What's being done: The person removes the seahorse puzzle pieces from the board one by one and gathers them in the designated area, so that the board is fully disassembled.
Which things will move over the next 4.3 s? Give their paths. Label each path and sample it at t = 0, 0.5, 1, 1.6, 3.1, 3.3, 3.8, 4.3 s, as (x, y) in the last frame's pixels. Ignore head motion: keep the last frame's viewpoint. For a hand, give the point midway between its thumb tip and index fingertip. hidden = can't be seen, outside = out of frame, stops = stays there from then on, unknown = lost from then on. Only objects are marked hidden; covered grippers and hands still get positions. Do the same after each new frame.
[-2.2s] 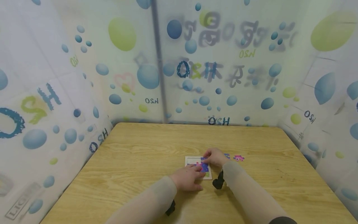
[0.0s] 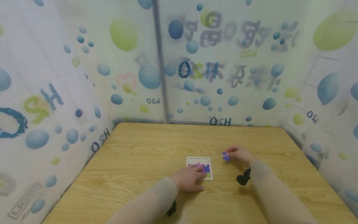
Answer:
purple-blue corner puzzle piece: (227, 156) (242, 156) (252, 158) (253, 158) stops
right hand: (223, 154) (240, 154) (249, 155) (251, 157) (251, 155) (249, 154) (236, 153) (219, 157)

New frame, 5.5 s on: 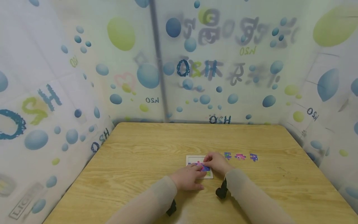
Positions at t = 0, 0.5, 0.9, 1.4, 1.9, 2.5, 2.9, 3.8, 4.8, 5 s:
left hand: (203, 180) (200, 181) (195, 183) unknown
right hand: (201, 163) (201, 164) (201, 164) (200, 162) (188, 162) stops

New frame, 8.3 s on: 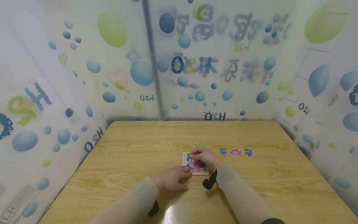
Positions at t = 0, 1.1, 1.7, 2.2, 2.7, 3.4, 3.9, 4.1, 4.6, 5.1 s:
blue edge puzzle piece with a pale pink tab: (190, 158) (218, 158) (225, 161) stops
right hand: (187, 156) (215, 156) (223, 159) (224, 160) (223, 160) (203, 157) (191, 160) stops

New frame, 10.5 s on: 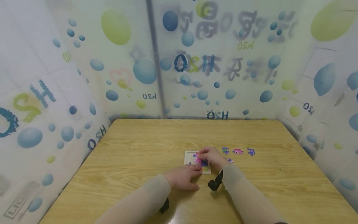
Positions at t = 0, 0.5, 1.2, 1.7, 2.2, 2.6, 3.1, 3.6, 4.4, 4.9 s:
pink center puzzle piece: (199, 158) (204, 157) (228, 157) (238, 159) (240, 161) stops
right hand: (196, 156) (201, 154) (224, 154) (235, 157) (237, 159) (238, 160) (235, 157) (209, 156) (199, 162) (199, 162)

